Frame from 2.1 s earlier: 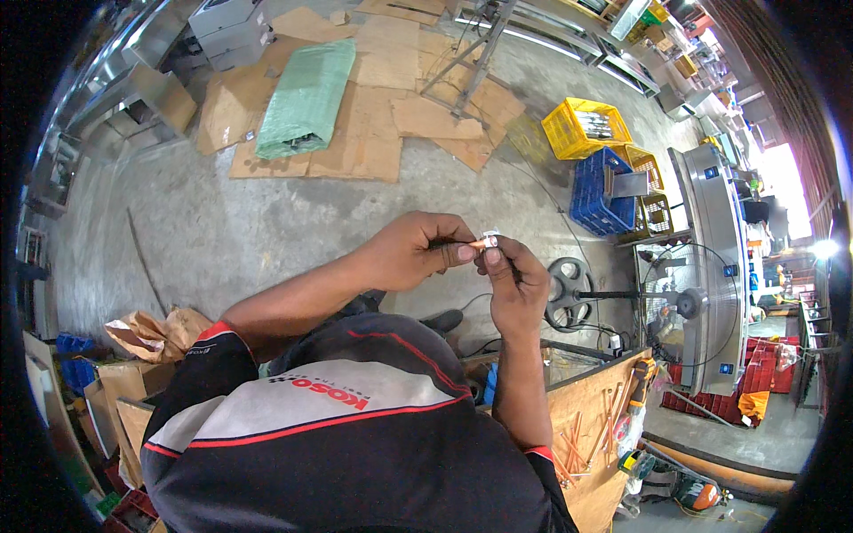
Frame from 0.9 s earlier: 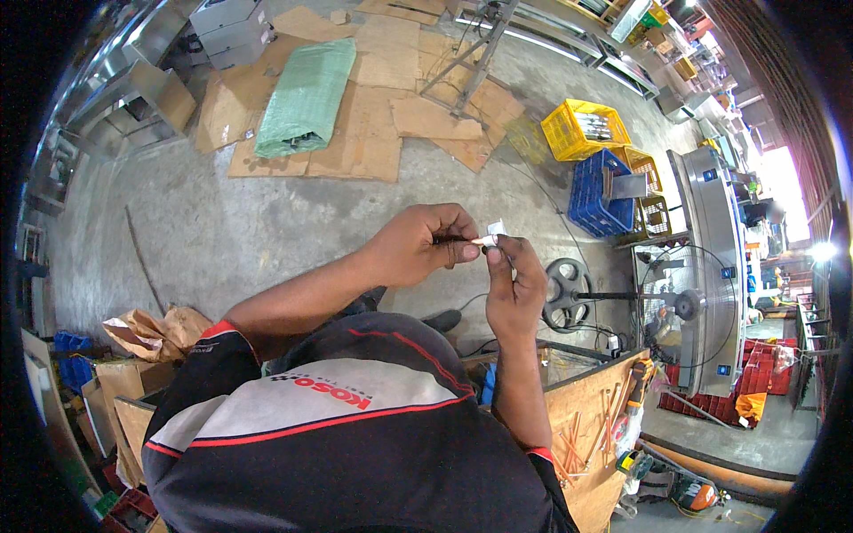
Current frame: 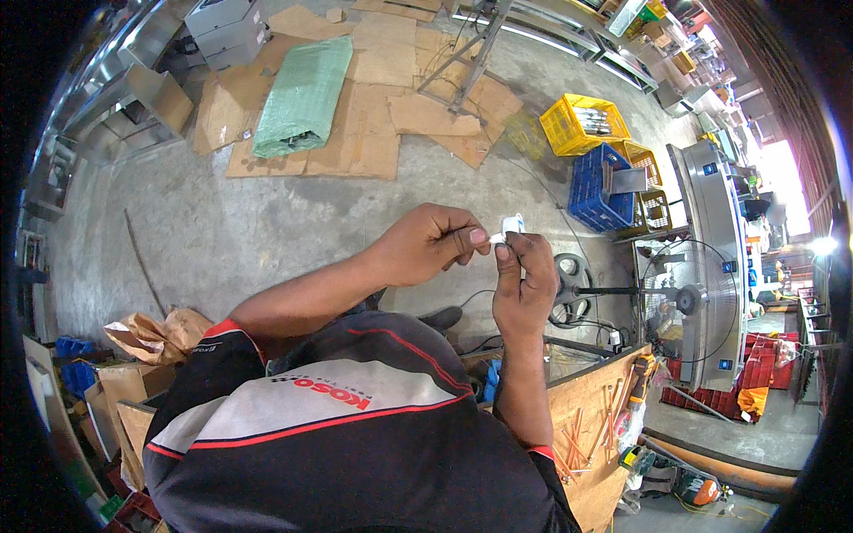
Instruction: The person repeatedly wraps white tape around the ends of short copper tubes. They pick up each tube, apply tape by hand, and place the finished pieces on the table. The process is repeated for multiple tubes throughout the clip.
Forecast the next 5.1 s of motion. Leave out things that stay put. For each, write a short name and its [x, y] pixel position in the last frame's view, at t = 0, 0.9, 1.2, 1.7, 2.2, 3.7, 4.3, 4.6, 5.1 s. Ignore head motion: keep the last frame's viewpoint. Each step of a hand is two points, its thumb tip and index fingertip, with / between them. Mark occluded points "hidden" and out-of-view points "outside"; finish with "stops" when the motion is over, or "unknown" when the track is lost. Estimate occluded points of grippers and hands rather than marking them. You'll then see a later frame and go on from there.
thin copper tube: [489, 240] [481, 245] [475, 248] [486, 243] hidden [540, 172] [553, 193] [496, 149] [493, 189]
white tape roll: [513, 225] [511, 228] [502, 230] [514, 232] hidden [526, 209] [542, 223] [536, 230] [526, 255]
left hand: [486, 241]/[477, 253] [487, 250]/[483, 256] [482, 244]/[479, 252] [484, 241]/[475, 254] [487, 306]/[470, 304] [517, 265]/[516, 247] [540, 253]/[529, 240] [547, 217]/[534, 207] [466, 128]/[436, 106]
right hand: [502, 245]/[507, 237] [501, 251]/[505, 239] [495, 249]/[499, 238] [498, 251]/[503, 240] [572, 256]/[571, 258] [538, 193]/[528, 196] [550, 211]/[538, 219] [543, 218]/[529, 224] [533, 249]/[527, 255]

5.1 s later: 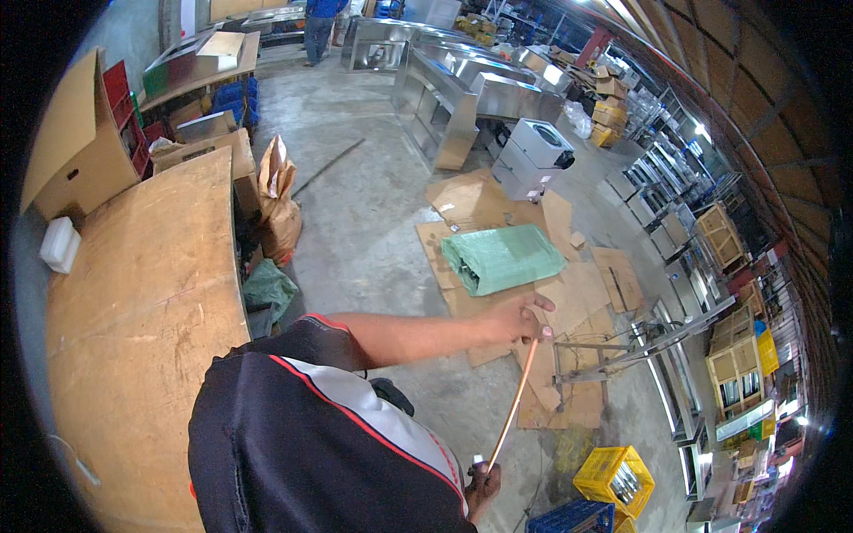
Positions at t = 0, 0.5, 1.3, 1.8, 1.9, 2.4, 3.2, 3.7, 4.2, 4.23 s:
thin copper tube: [516, 400] [506, 474] [511, 497] [558, 507] [571, 511] [558, 483] [552, 362] [502, 314] [448, 263] [447, 258]
white tape roll: [477, 465] [491, 463] [479, 522] [596, 502] [595, 508] [577, 483] [491, 445] [505, 407] [504, 306] [503, 302]
left hand: [545, 345]/[547, 322] [527, 466]/[533, 454] [510, 467]/[521, 445] [496, 484]/[493, 481] [517, 457]/[514, 457] [525, 452]/[529, 442] [549, 362]/[537, 359] [503, 391]/[494, 390] [491, 292]/[505, 287] [488, 289]/[505, 283]
right hand: [487, 464]/[477, 468] [500, 479]/[486, 472] [478, 506]/[488, 507] [602, 525]/[598, 515] outside/[599, 522] [586, 517]/[583, 495] [502, 453]/[499, 447] [507, 409]/[514, 402] [495, 313]/[525, 306] [494, 309]/[524, 302]

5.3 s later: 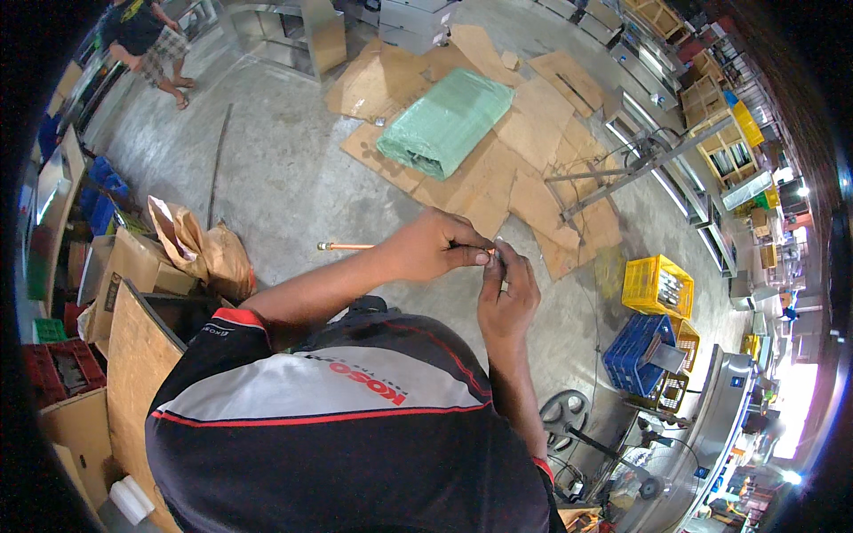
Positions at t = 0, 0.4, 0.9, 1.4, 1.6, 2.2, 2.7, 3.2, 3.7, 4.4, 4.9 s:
thin copper tube: [393, 248] [473, 240] [402, 265] [477, 260] [486, 255] [483, 236] [503, 268] [423, 259] [498, 265] [484, 255] [475, 242]
white tape roll: [498, 261] [492, 261] [501, 276] [495, 274] [500, 258] [536, 303] [524, 290] [521, 286] [509, 277] [507, 268] [489, 258]
left hand: [482, 261]/[487, 250] [483, 248]/[479, 248] [488, 268]/[486, 260] [477, 279]/[486, 265] [473, 263]/[483, 263] [477, 231]/[483, 240] [497, 277]/[512, 263] [506, 271]/[503, 270] [502, 265]/[498, 272] [489, 258]/[489, 255] [474, 256]/[471, 242]
right hand: [495, 258]/[500, 242] [485, 262]/[492, 248] [493, 273]/[499, 264] [488, 274]/[496, 263] [493, 273]/[501, 258] [522, 292]/[527, 286] [506, 275]/[510, 276] [517, 277]/[521, 288] [506, 266]/[513, 277] [498, 261]/[502, 266] [481, 252]/[483, 257]

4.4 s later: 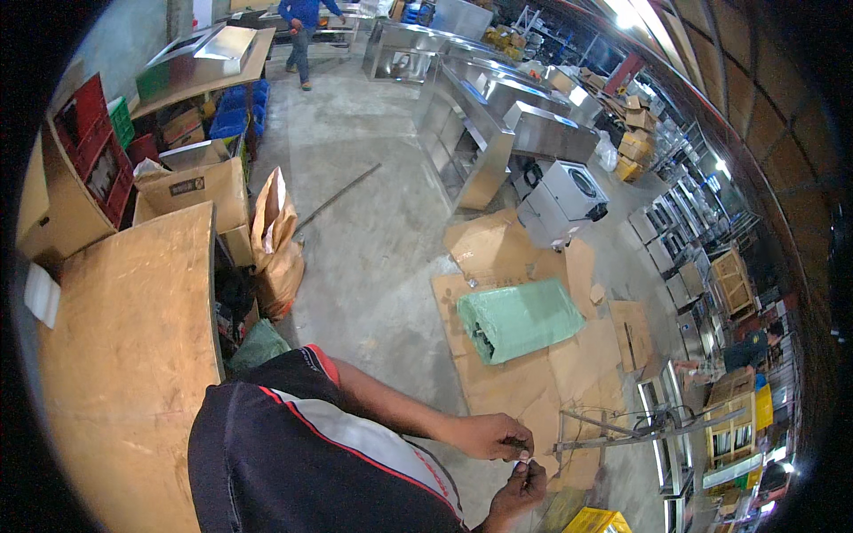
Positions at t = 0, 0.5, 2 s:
thin copper tube: [518, 454] [518, 443] [535, 438]
white tape roll: [524, 470] [518, 458] [541, 451]
left hand: [527, 460]/[523, 457] [515, 452]/[516, 442] [534, 443]/[535, 439]
right hand: [524, 463]/[520, 467] [517, 452]/[512, 454] [528, 444]/[539, 439]

